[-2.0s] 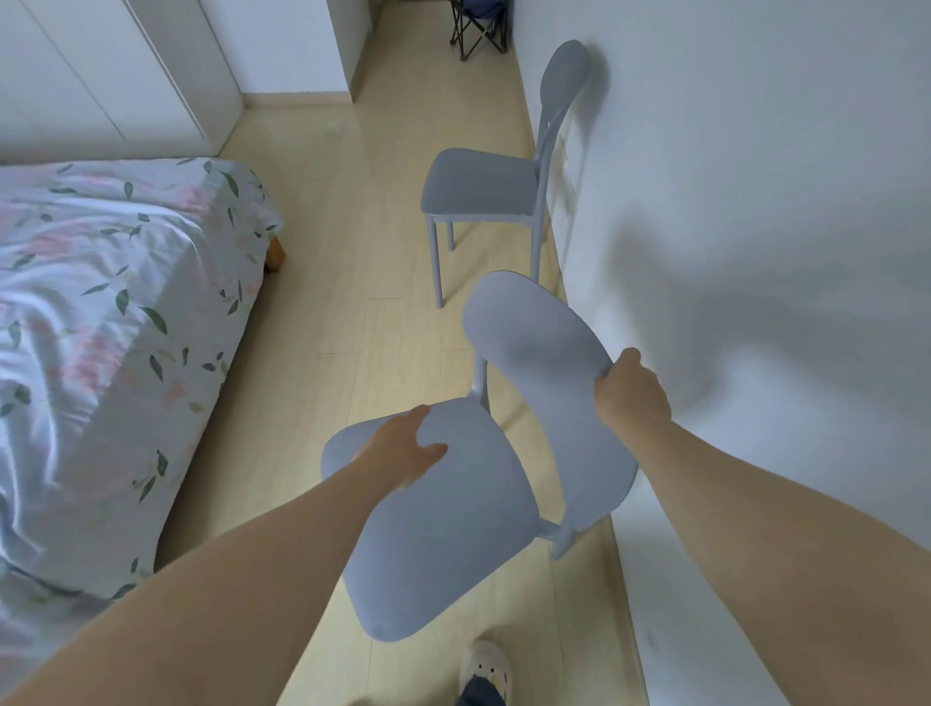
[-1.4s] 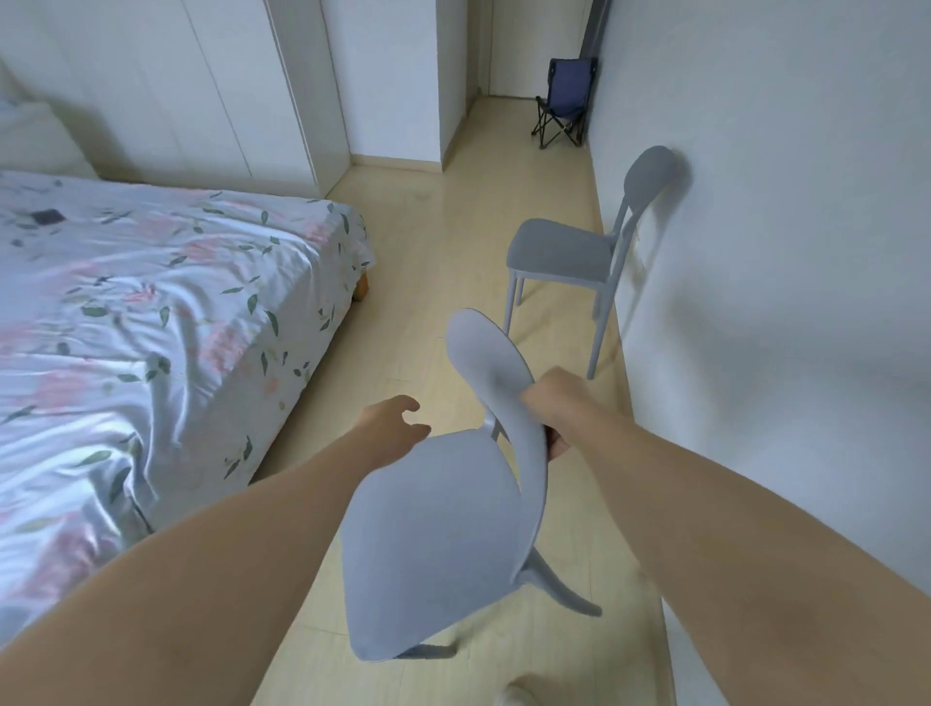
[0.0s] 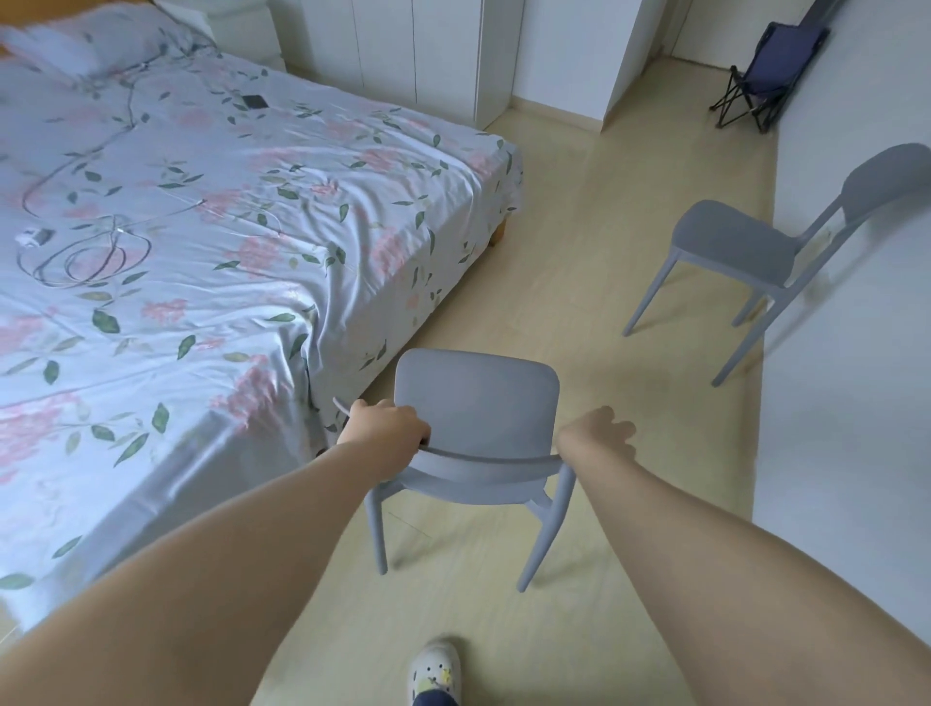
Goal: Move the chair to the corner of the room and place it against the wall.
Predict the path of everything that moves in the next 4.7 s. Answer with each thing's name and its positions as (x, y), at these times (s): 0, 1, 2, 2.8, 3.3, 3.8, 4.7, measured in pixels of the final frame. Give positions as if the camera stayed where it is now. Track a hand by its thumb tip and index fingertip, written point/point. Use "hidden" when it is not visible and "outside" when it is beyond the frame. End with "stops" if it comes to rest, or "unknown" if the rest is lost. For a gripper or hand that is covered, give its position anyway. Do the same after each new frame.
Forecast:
gray plastic chair: (468, 451) (476, 466) (509, 417) (552, 186) (600, 114) (620, 72) (691, 36)
left hand: (397, 429)/(422, 433) (444, 495)/(435, 506) (499, 434)/(476, 450) (534, 188)/(519, 204) (590, 113)/(575, 128) (610, 69)/(596, 82) (684, 30)/(673, 41)
right hand: (579, 441)/(600, 427) (498, 507)/(496, 519) (540, 435)/(540, 451) (573, 192)/(571, 213) (619, 117)/(617, 138) (627, 81)/(632, 84) (697, 39)/(699, 50)

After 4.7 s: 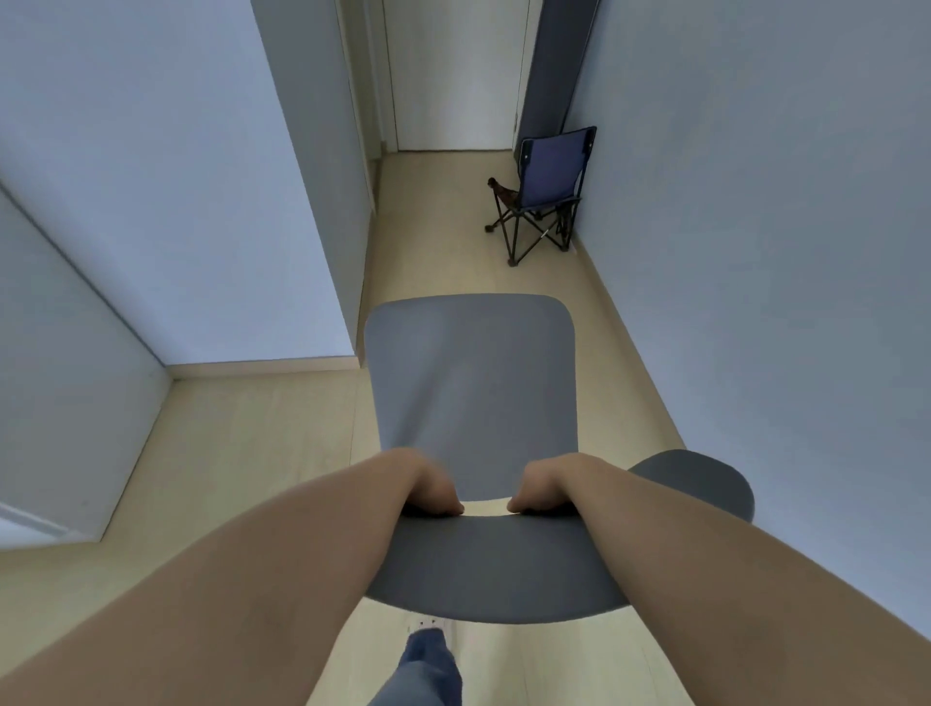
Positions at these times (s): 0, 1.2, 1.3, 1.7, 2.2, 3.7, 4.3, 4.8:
gray plastic chair: (480, 459) (487, 206) (489, 201) (500, 199) (496, 193) (501, 146) (567, 133) (605, 142)
left hand: (461, 501)/(438, 507) (483, 196)/(472, 213) (486, 193)/(477, 209) (503, 189)/(494, 207) (499, 183)/(490, 197) (505, 138)/(495, 152) (601, 119)/(595, 133) (625, 111)/(619, 124)
right hand: (513, 502)/(528, 506) (505, 199)/(514, 212) (507, 193)/(515, 205) (519, 188)/(524, 198) (514, 178)/(520, 185) (528, 144)/(518, 146) (614, 121)/(611, 126) (648, 118)/(644, 124)

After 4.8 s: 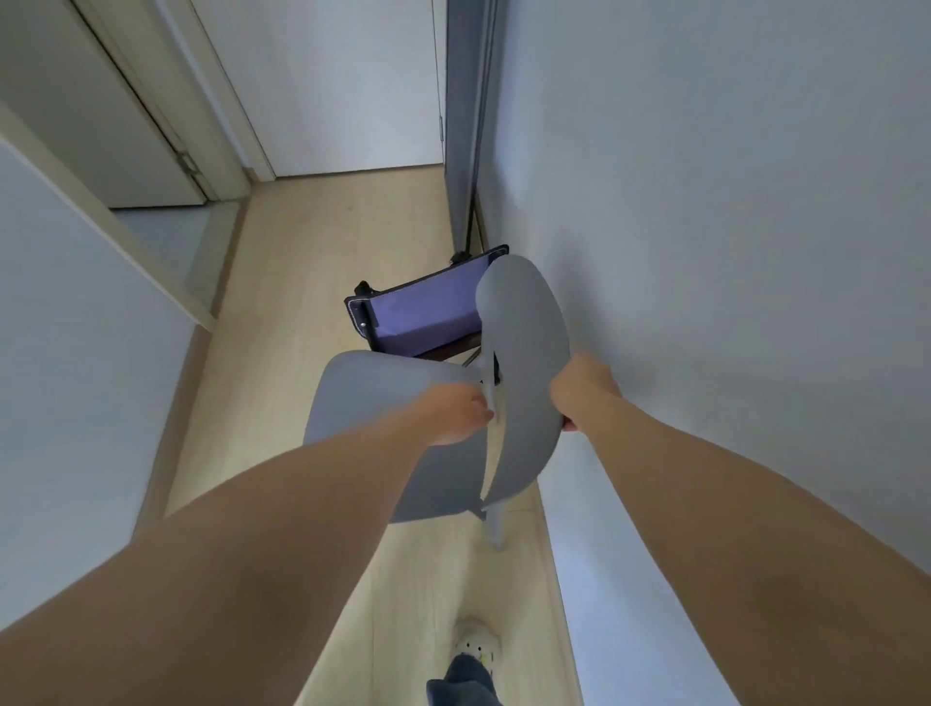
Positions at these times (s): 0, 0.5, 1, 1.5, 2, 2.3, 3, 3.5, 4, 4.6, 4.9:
gray plastic chair: (458, 429) (485, 451) (374, 518) stops
left hand: (487, 402)/(484, 405) (521, 414)/(512, 419) (507, 503)/(490, 521) outside unknown
right hand: (561, 388)/(555, 383) (625, 402)/(628, 396) (584, 536)/(587, 529) outside unknown

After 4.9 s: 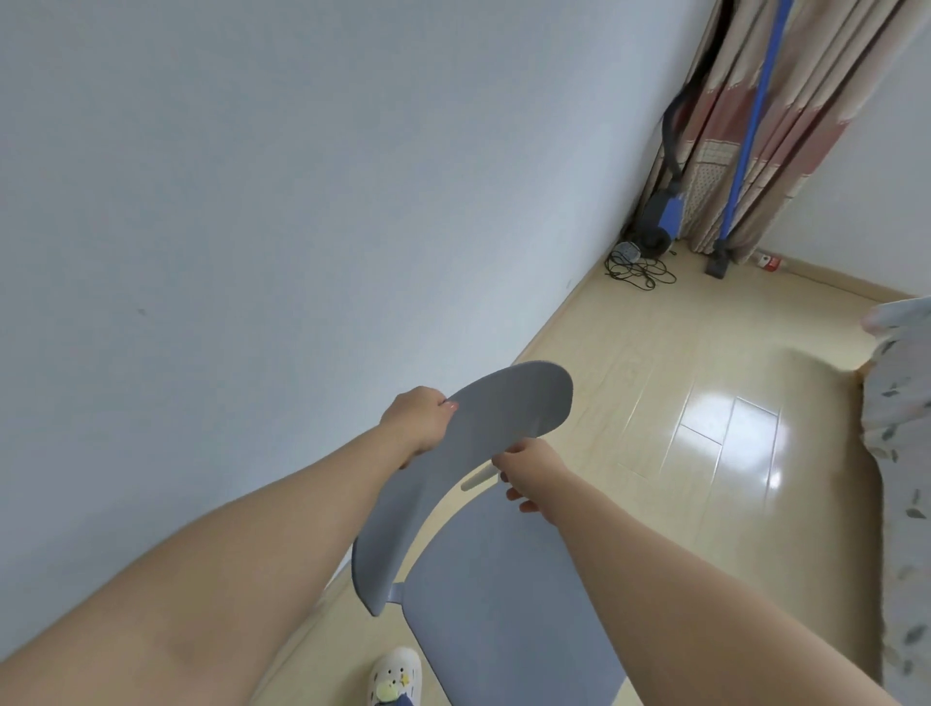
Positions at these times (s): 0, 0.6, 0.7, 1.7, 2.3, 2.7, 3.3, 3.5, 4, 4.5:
gray plastic chair: (473, 539) (649, 660) (697, 670) outside outside outside outside outside outside hidden
left hand: (444, 400)/(430, 416) (740, 497)/(717, 459) (806, 540)/(763, 459) (820, 645)/(830, 611) outside outside outside outside unknown
right hand: (503, 460)/(494, 464) (775, 608)/(767, 623) (852, 631)/(869, 659) outside outside outside outside outside unknown

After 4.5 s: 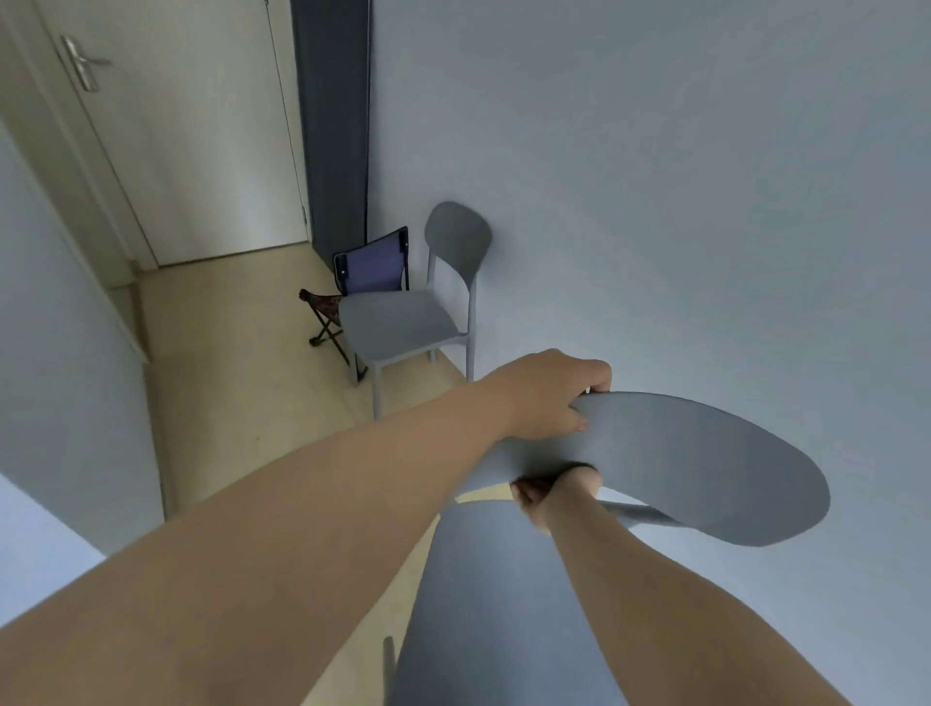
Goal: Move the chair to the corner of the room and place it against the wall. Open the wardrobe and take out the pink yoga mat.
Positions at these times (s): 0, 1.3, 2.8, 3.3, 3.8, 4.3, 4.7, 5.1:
gray plastic chair: (567, 531) (486, 333) (505, 338) (511, 328) (510, 329) (497, 322) stops
left hand: (584, 415)/(591, 397) (497, 263)/(511, 262) (544, 276)/(531, 283) (550, 268)/(540, 272) (550, 275)/(549, 276) (553, 246)/(572, 242) (547, 211)/(572, 206) (589, 188)/(624, 177)
right hand: (575, 468)/(544, 463) (523, 308)/(520, 315) (571, 295)/(577, 311) (576, 284)/(583, 298) (573, 291)/(591, 295) (566, 258)/(586, 264) (560, 223)/(585, 228) (595, 205)/(631, 208)

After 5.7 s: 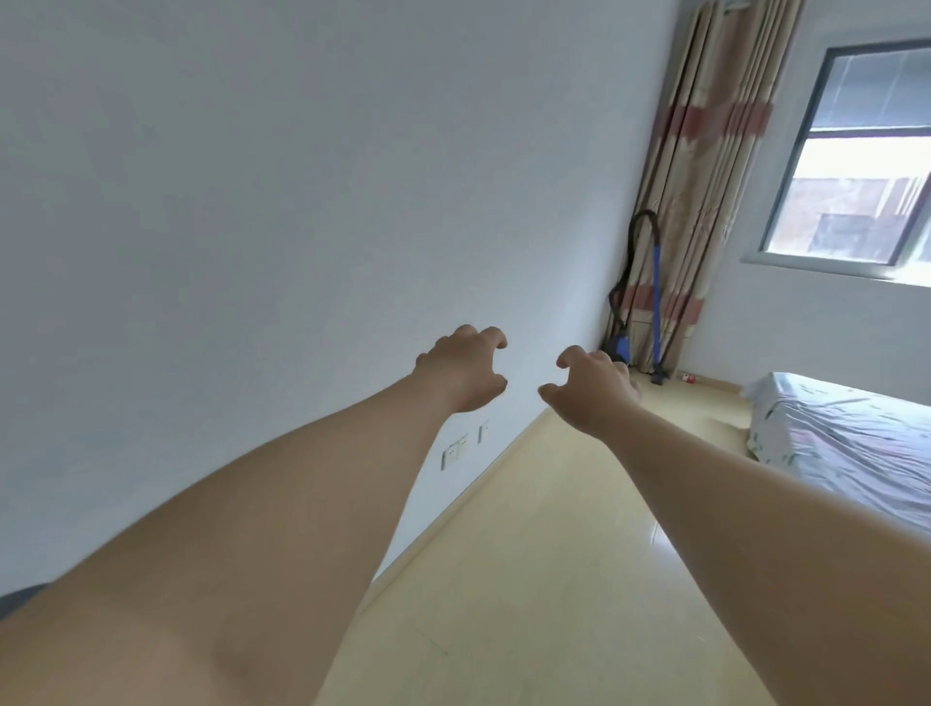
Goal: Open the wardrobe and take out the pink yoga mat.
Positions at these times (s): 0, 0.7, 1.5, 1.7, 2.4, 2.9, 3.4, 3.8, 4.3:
left hand: (496, 375)/(500, 340) (704, 330)/(704, 310) outside outside outside outside unknown
right hand: (547, 382)/(558, 356) (722, 336)/(732, 327) outside outside outside outside unknown

